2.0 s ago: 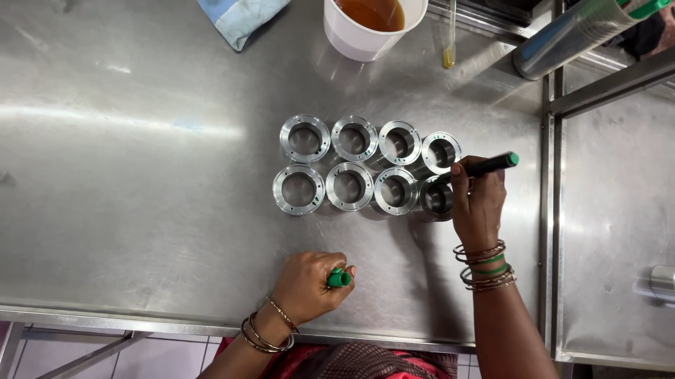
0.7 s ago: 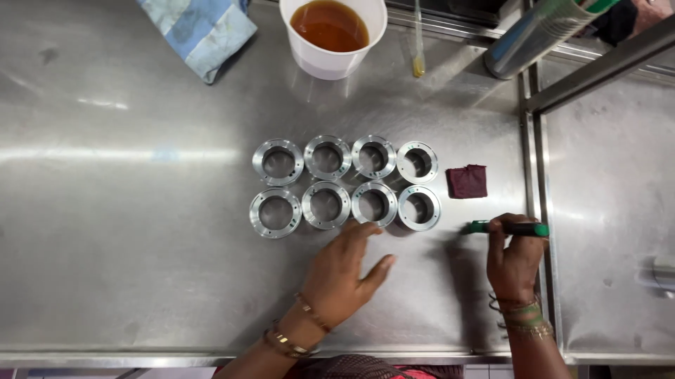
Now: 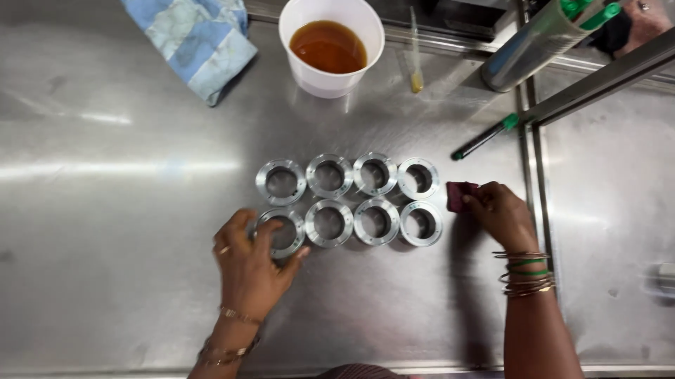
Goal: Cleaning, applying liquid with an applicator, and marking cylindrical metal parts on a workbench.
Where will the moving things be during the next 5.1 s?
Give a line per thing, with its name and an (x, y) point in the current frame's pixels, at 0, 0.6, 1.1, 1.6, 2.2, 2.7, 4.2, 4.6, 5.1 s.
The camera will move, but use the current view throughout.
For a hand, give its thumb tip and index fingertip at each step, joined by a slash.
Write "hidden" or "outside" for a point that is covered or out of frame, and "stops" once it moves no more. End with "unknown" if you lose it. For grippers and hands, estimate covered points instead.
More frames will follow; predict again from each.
maroon cleaning pad: (462, 196) (309, 271) (365, 229) (313, 255) (366, 229) (338, 252) (357, 211) (417, 196) (352, 230)
hollow metal cylinder: (280, 232) (318, 266) (222, 210) (180, 188) stops
hollow metal cylinder: (281, 181) (281, 181) (281, 181) (275, 274) (223, 258) (192, 254) stops
hollow metal cylinder: (328, 223) (328, 223) (328, 223) (328, 223) (328, 223) (305, 264) (248, 249) stops
hollow metal cylinder: (329, 175) (329, 175) (329, 175) (329, 175) (329, 175) (329, 175) (313, 215) (238, 185) (238, 185)
hollow metal cylinder: (376, 221) (376, 221) (376, 221) (376, 221) (376, 221) (376, 221) (376, 221) (369, 221) (351, 227)
left hand: (306, 252)/(277, 226) (340, 288)/(307, 242) (255, 217)/(231, 181) (299, 281)/(268, 240) (265, 260)/(246, 226) (320, 277)/(296, 240) (337, 229)/(314, 185) (346, 251)/(358, 219) (375, 257)/(348, 204)
right hand: (468, 200)/(484, 195) (331, 242)/(315, 222) (379, 224)/(371, 193) (331, 241)/(326, 208) (378, 229)/(371, 196) (352, 239)/(342, 213) (367, 205)/(356, 180) (431, 195)/(427, 164) (371, 220)/(356, 196)

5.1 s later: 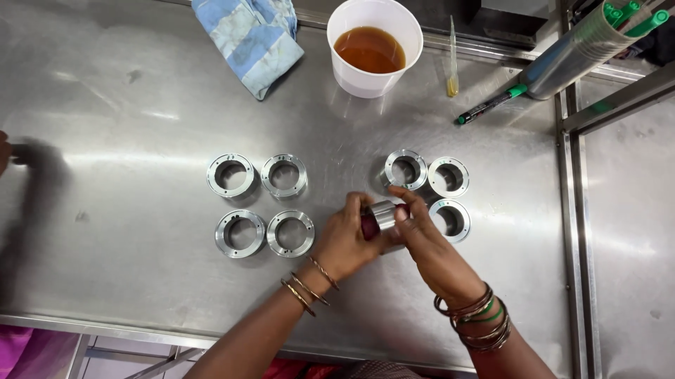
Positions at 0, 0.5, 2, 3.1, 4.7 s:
maroon cleaning pad: (384, 220) (463, 207) (456, 237) (471, 207) (455, 184)
clear plastic dropper: (452, 58) (452, 58) (452, 58) (452, 58) (406, 60)
hollow metal cylinder: (383, 218) (329, 171) stops
hollow metal cylinder: (405, 169) (406, 175) (329, 228) stops
hollow metal cylinder: (449, 220) (449, 220) (424, 229) hidden (365, 233)
hollow metal cylinder: (448, 177) (448, 177) (448, 177) (450, 205) (364, 188)
left hand: (405, 251)/(381, 199) (383, 198)/(393, 174) (424, 260)/(429, 213) (444, 233)/(453, 185) (260, 330)/(251, 321)
right hand: (402, 213)/(388, 192) (478, 206)/(475, 178) (474, 220)/(460, 199) (481, 197)/(474, 174) (428, 50)/(432, 40)

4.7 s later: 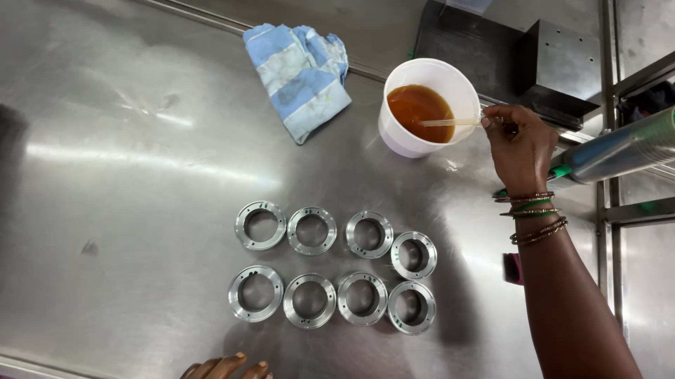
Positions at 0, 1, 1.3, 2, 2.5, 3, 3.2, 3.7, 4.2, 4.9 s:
clear plastic dropper: (460, 122) (461, 135) (352, 207) (331, 222) (328, 223) (324, 194) (326, 196) (342, 195) (355, 216) (327, 250)
left hand: (264, 374)/(256, 362) (288, 357)/(282, 351) (291, 359)/(283, 353) (293, 366)/(287, 357) (293, 366)/(287, 356) (294, 366)/(288, 355) (294, 366)/(287, 355) (293, 364)/(287, 354) stops
right hand: (485, 118)/(491, 110) (490, 166)/(487, 159) (394, 215)/(385, 205) (366, 231)/(364, 218) (364, 230)/(362, 217) (354, 204)/(354, 191) (356, 205)/(357, 192) (378, 207)/(378, 195) (387, 227)/(385, 215) (363, 258)/(359, 243)

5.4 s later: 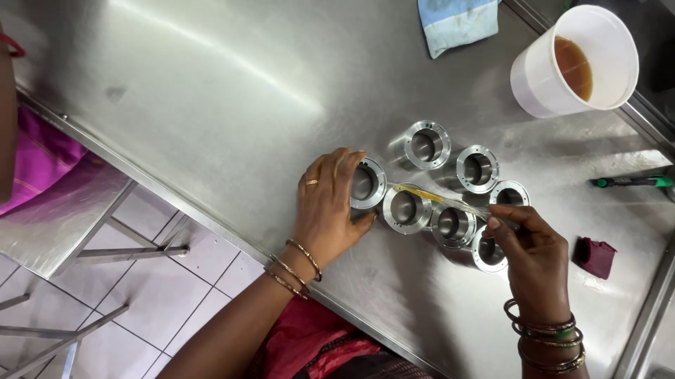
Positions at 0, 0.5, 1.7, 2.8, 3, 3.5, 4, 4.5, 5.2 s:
clear plastic dropper: (446, 201) (429, 214) (477, 225) (487, 201) (486, 189) (491, 189) (489, 163) (474, 173) (530, 185)
hollow metal cylinder: (364, 183) (364, 182) (214, 44) (214, 44) hidden hidden hidden hidden hidden
hollow metal cylinder: (407, 208) (407, 208) (412, 203) (370, 163) (273, 56) stops
hollow metal cylinder: (426, 144) (426, 144) (426, 144) (426, 144) (426, 144) (430, 146) (427, 148) (429, 150) (299, 75)
left hand: (371, 216)/(359, 151) (373, 211)/(362, 146) (403, 236)/(411, 169) (371, 196)/(370, 133) (377, 165)/(383, 109) (422, 176)/(434, 113) (421, 181)/(429, 113) (423, 181)/(431, 115) (327, 101)/(313, 52)
right hand: (493, 224)/(493, 210) (476, 234)/(473, 220) (525, 253)/(526, 238) (530, 231)/(531, 221) (527, 218)/(530, 206) (531, 215)/(535, 203) (527, 189)/(532, 177) (518, 201)/(521, 190) (566, 215)/(569, 206)

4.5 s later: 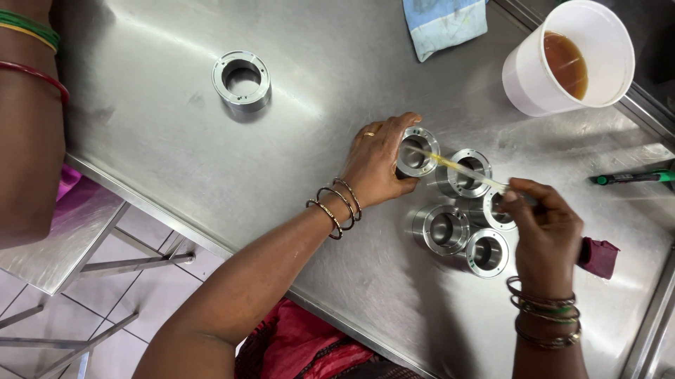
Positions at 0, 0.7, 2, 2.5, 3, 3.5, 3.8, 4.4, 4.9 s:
clear plastic dropper: (465, 172) (524, 180) (530, 202) (504, 204) (504, 232) (483, 242) (484, 244) (503, 231) (507, 263)
hollow metal cylinder: (417, 152) (279, 85) (274, 84) (274, 84) (274, 84) (274, 84) (274, 84) (274, 84) hidden
hollow metal cylinder: (468, 173) (468, 173) (471, 161) (475, 163) (353, 123) (283, 77) stops
hollow metal cylinder: (445, 230) (445, 230) (445, 230) (445, 230) (445, 230) (445, 230) (451, 213) stops
left hand: (414, 182)/(417, 115) (312, 109)/(293, 61) (454, 196)/(486, 127) (459, 198)/(488, 129) (352, 151)/(350, 96) (384, 176)/(394, 132) (422, 243)/(445, 183) (431, 246)/(445, 180) (435, 243)/(453, 182)
right hand: (511, 197)/(514, 186) (563, 209)/(565, 199) (571, 234)/(575, 223) (545, 236)/(550, 224) (542, 261)/(545, 249) (528, 272)/(529, 260) (526, 274)/(527, 261) (543, 265)/(548, 254) (548, 296)/(553, 284)

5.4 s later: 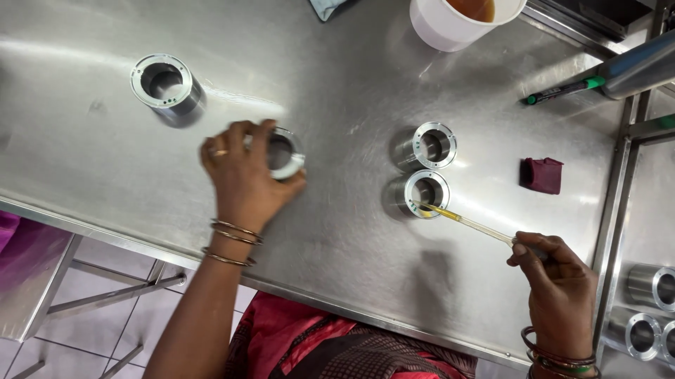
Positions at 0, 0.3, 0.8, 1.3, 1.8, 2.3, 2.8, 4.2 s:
clear plastic dropper: (475, 224) (477, 226) (488, 208) (498, 239) (510, 214) (492, 197) (504, 176) (480, 176)
hollow metal cylinder: (278, 154) (213, 124) (204, 127) stops
hollow metal cylinder: (426, 194) (426, 194) (430, 199) (430, 198) (408, 199) (272, 147) (210, 118) (210, 118)
hollow metal cylinder: (433, 144) (433, 144) (433, 144) (433, 144) (433, 144) (433, 144) (433, 144) (438, 159)
left hand: (302, 179)/(273, 125) (246, 143)/(223, 108) (433, 236)/(428, 163) (431, 230)/(428, 162) (411, 229)/(407, 159) (294, 168)/(259, 123) (315, 140)/(309, 101) (440, 193)/(433, 111)
right hand: (519, 249)/(522, 236) (521, 251)/(523, 238) (529, 235)/(533, 224) (543, 267)/(547, 255) (551, 246)/(556, 235) (531, 223)/(536, 212) (539, 202)/(546, 191) (520, 203)/(525, 193)

